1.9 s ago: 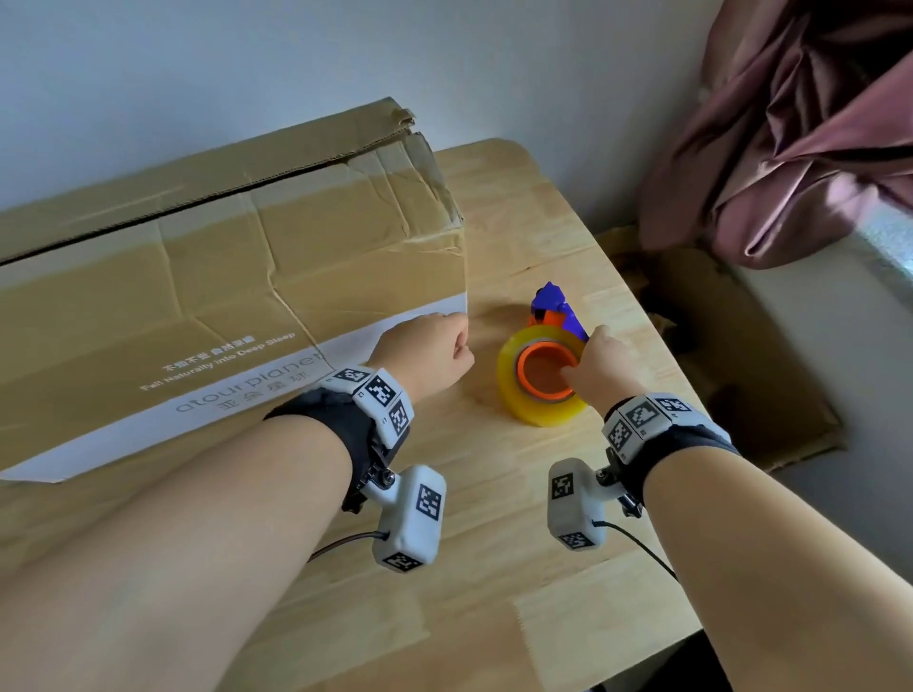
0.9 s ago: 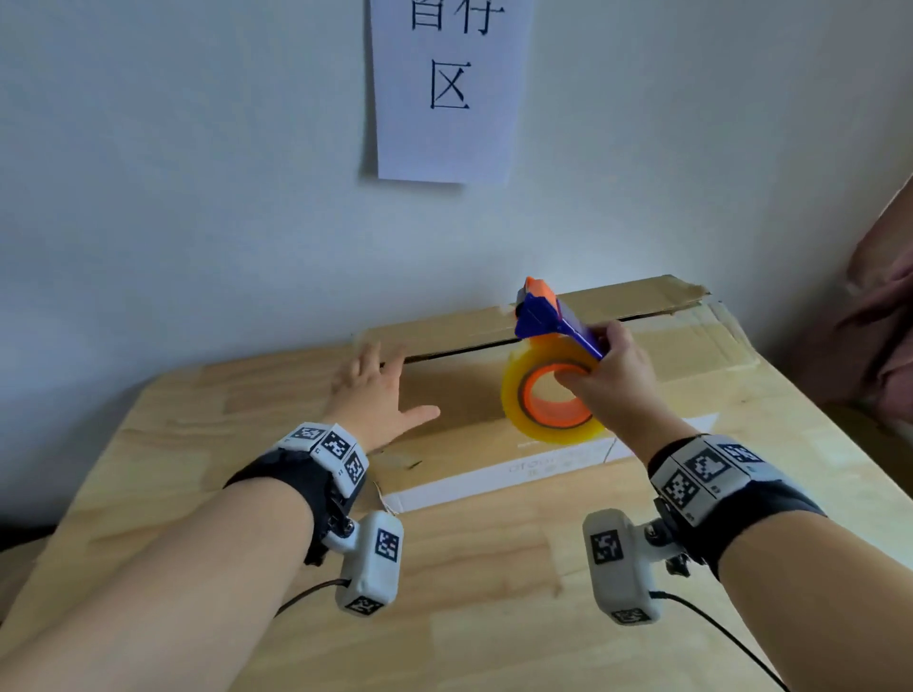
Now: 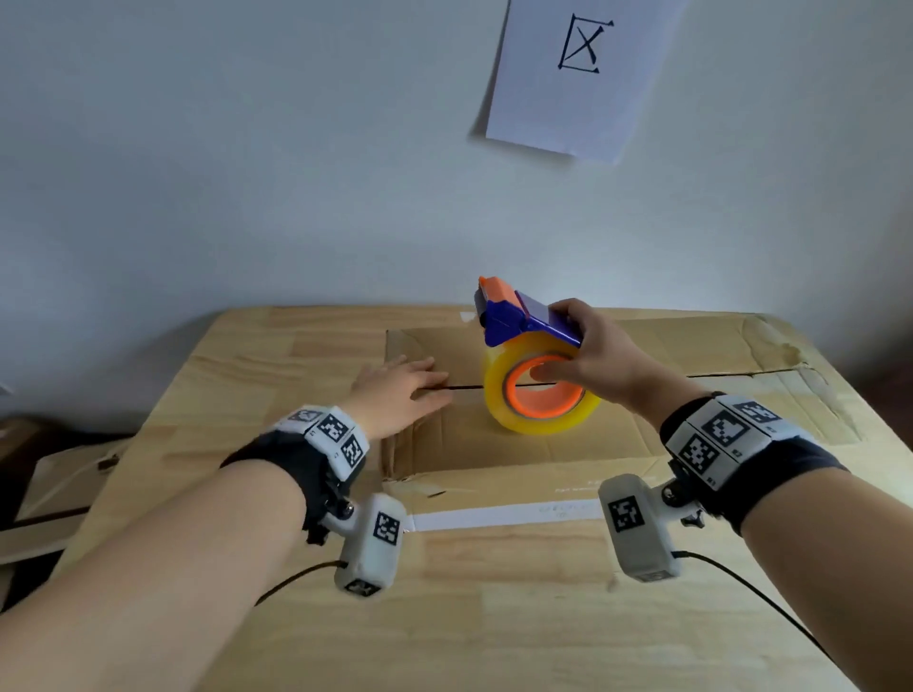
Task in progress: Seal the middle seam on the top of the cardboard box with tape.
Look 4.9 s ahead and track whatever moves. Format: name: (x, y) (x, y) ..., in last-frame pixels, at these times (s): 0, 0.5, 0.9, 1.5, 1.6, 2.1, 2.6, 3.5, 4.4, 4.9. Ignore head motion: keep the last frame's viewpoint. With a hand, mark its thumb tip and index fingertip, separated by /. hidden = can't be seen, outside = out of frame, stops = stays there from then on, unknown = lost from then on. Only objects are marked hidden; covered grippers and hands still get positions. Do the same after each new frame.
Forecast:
orange and purple tape dispenser with yellow tape roll: (536, 361) (534, 373) (537, 374) (500, 323) (523, 339) (513, 352) (521, 361) (495, 372) (465, 347) (460, 359)
left hand: (455, 389)/(445, 370) (470, 328)/(475, 358) (478, 332)/(474, 338) (369, 282)/(364, 292) (330, 306)/(329, 315) (385, 364)/(347, 357) (401, 375)/(360, 340) (405, 389)/(378, 357) (357, 366)/(353, 384) (366, 380)/(356, 396)
right hand: (530, 376)/(539, 321) (528, 393)/(542, 336) (527, 397)/(530, 322) (473, 328)/(458, 231) (490, 346)/(472, 257) (478, 349)/(460, 286) (482, 354)/(465, 299) (457, 371)/(438, 315) (437, 351)/(420, 316) (432, 367)/(424, 340)

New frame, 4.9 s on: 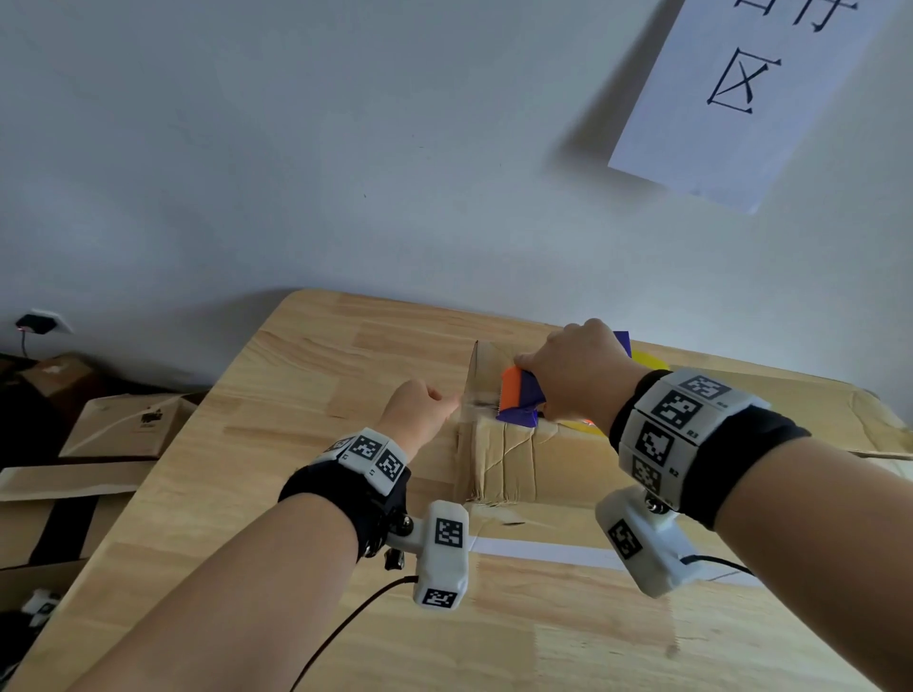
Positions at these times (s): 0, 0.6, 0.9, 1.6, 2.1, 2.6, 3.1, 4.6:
orange and purple tape dispenser with yellow tape roll: (565, 391) (567, 388) (561, 388) (559, 392) (562, 390) (589, 390) (591, 383) (610, 398)
left hand: (458, 394)/(446, 409) (454, 378)/(445, 388) (450, 382)/(442, 395) (465, 397)/(465, 420) (520, 437)/(489, 442) (515, 445)/(516, 356) (524, 422)/(515, 362) (530, 442)/(511, 359)
right hand: (534, 394)/(526, 364) (536, 391)/(533, 362) (534, 395)/(529, 365) (536, 395)/(531, 369) (535, 399)/(538, 373) (563, 391)/(544, 342) (559, 379)/(533, 353) (573, 405)/(549, 352)

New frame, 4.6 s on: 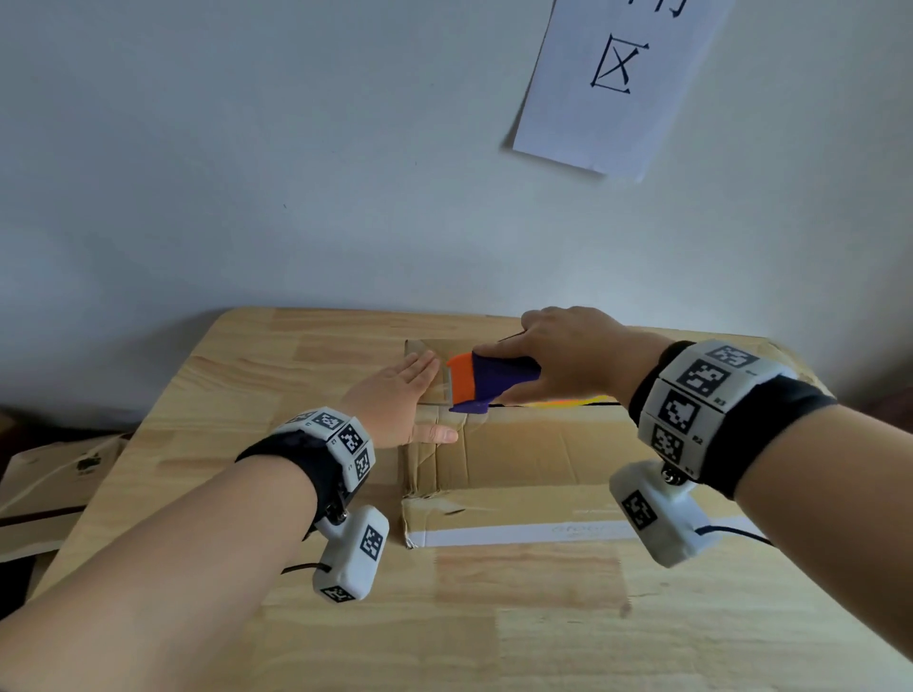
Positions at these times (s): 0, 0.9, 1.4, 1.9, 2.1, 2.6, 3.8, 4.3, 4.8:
orange and purple tape dispenser with yellow tape roll: (525, 380) (545, 377) (558, 379) (579, 377) (565, 388) (561, 391) (538, 385) (538, 392) (555, 378)
long brown cardboard box: (613, 442) (613, 442) (613, 442) (613, 442) (613, 442) (613, 442) (570, 444) stops
left hand: (461, 433)/(439, 354) (456, 432)/(435, 354) (453, 427)/(435, 354) (456, 428)/(434, 358) (453, 424)/(432, 359) (502, 452)/(481, 392) (477, 443)/(430, 373) (474, 441)/(437, 373) (470, 438)/(434, 372)
right hand: (490, 391)/(466, 342) (547, 376)/(482, 336) (562, 400)/(545, 352) (570, 366)/(518, 335) (557, 373)/(518, 356) (554, 374)/(523, 366) (501, 387)/(490, 361) (492, 389)/(495, 371) (531, 393)/(500, 347)

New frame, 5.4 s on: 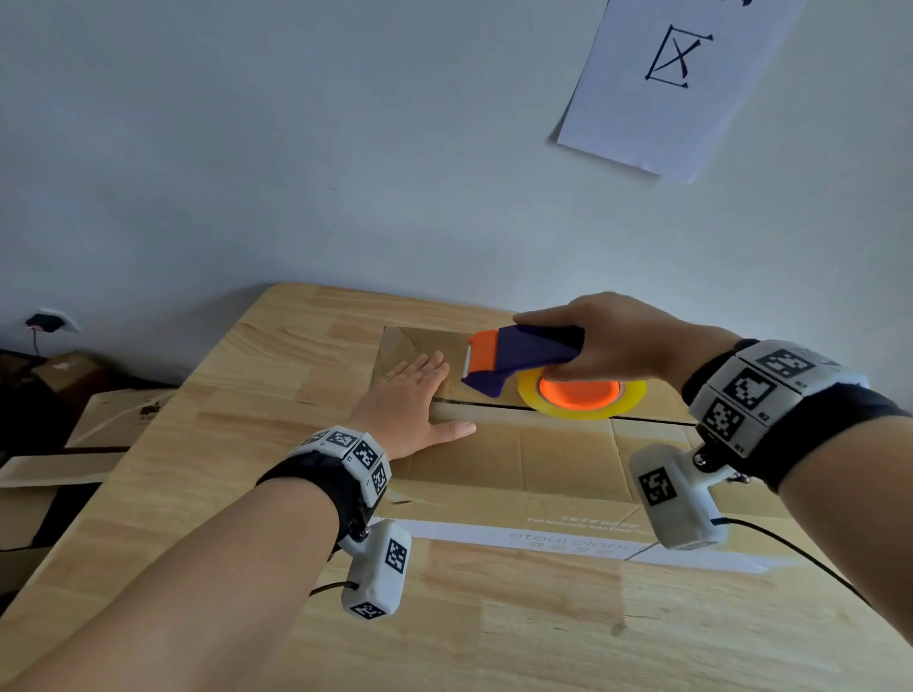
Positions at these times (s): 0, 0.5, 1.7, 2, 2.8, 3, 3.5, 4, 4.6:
orange and purple tape dispenser with yellow tape roll: (555, 370) (604, 391) (563, 387) (617, 386) (607, 405) (608, 406) (609, 404) (590, 399) (563, 391)
long brown cardboard box: (578, 451) (578, 451) (573, 445) (573, 447) (573, 447) (573, 447) (573, 447) (549, 442) (519, 442)
left hand: (472, 424)/(448, 356) (477, 427)/(449, 358) (495, 454)/(473, 377) (489, 455)/(472, 376) (513, 450)/(489, 384) (570, 464)/(545, 404) (512, 407)/(491, 378) (523, 436)/(500, 370) (499, 438)/(473, 355)
right hand: (542, 365)/(511, 313) (587, 388)/(543, 352) (520, 392)/(512, 356) (564, 383)/(547, 353) (566, 418)/(560, 385) (569, 417)/(560, 384) (572, 416)/(564, 386) (556, 401)/(563, 374) (517, 379)/(516, 345)

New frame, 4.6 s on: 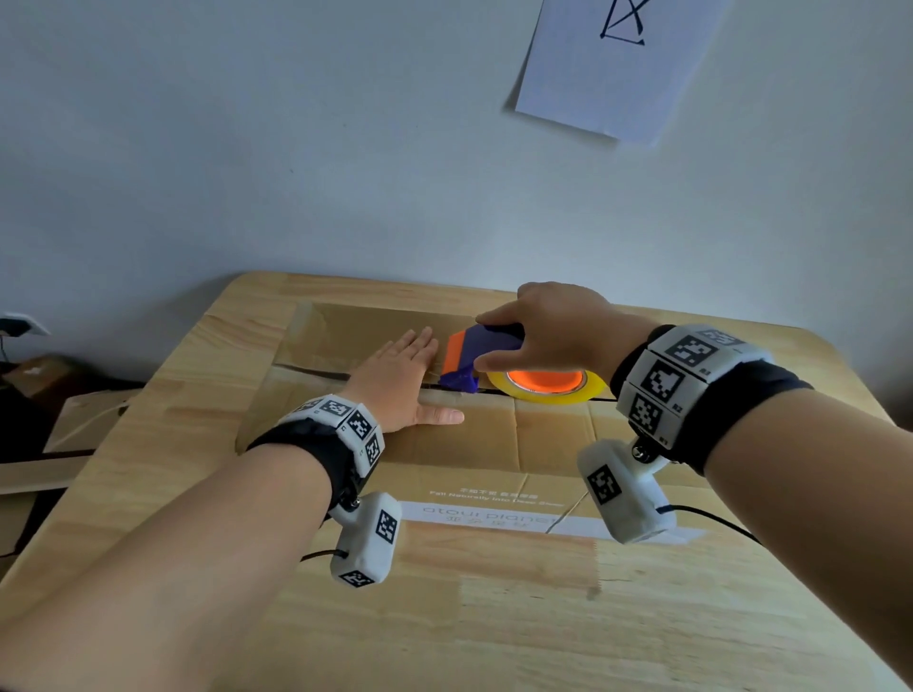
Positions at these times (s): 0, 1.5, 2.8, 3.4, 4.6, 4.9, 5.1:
orange and purple tape dispenser with yellow tape roll: (522, 364) (570, 351) (599, 390) (573, 384) (559, 383) (620, 395) (614, 404)
long brown cardboard box: (485, 418) (489, 422) (489, 422) (473, 416) (425, 425) stops
left hand: (464, 415)/(438, 334) (493, 408)/(462, 330) (471, 439)/(450, 377) (505, 419)/(484, 355) (468, 440)/(441, 352) stops
right hand: (474, 354)/(475, 321) (516, 349)/(486, 319) (556, 389)/(550, 368) (536, 387)/(535, 364) (506, 387)/(489, 355) (573, 402)/(551, 371) (571, 407)/(549, 376)

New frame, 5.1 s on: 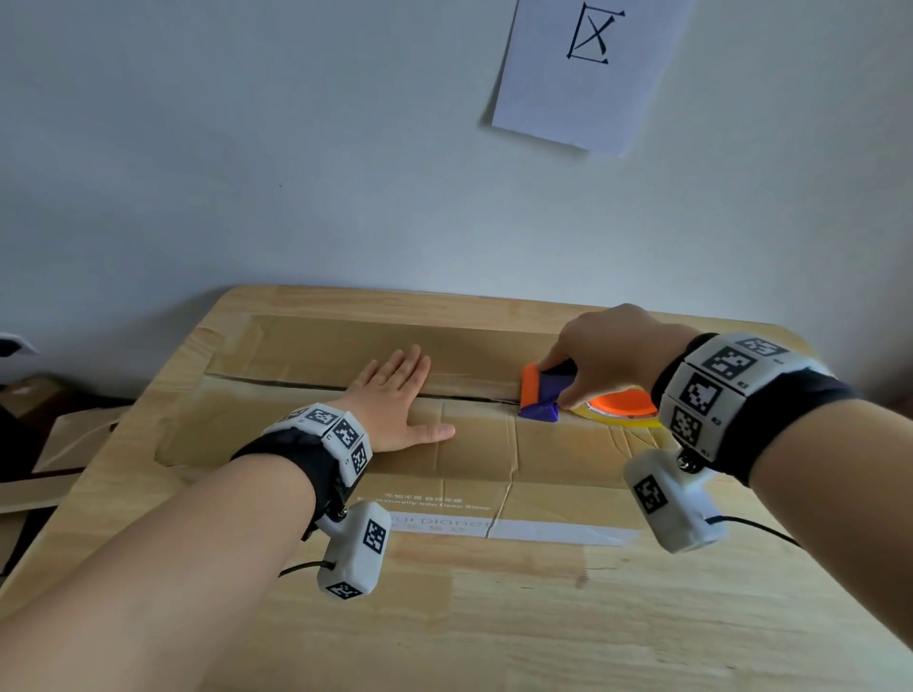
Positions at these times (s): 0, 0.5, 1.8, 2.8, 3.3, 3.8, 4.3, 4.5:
orange and purple tape dispenser with yellow tape roll: (589, 394) (591, 395) (529, 376) (580, 386) (583, 387) (581, 380) (671, 376) (671, 385)
long brown cardboard box: (414, 424) (414, 424) (360, 421) (364, 425) stops
left hand: (452, 430)/(427, 358) (480, 446)/(476, 388) (472, 424)/(449, 354) (522, 443)/(518, 385) (472, 427)/(437, 365) (543, 425)/(512, 360) stops
right hand: (548, 398)/(529, 371) (548, 399)/(533, 373) (486, 380)/(489, 356) (544, 391)/(537, 367) (550, 392)/(553, 376) (535, 387)/(571, 365) (621, 374)/(611, 356) (626, 383)/(612, 364)

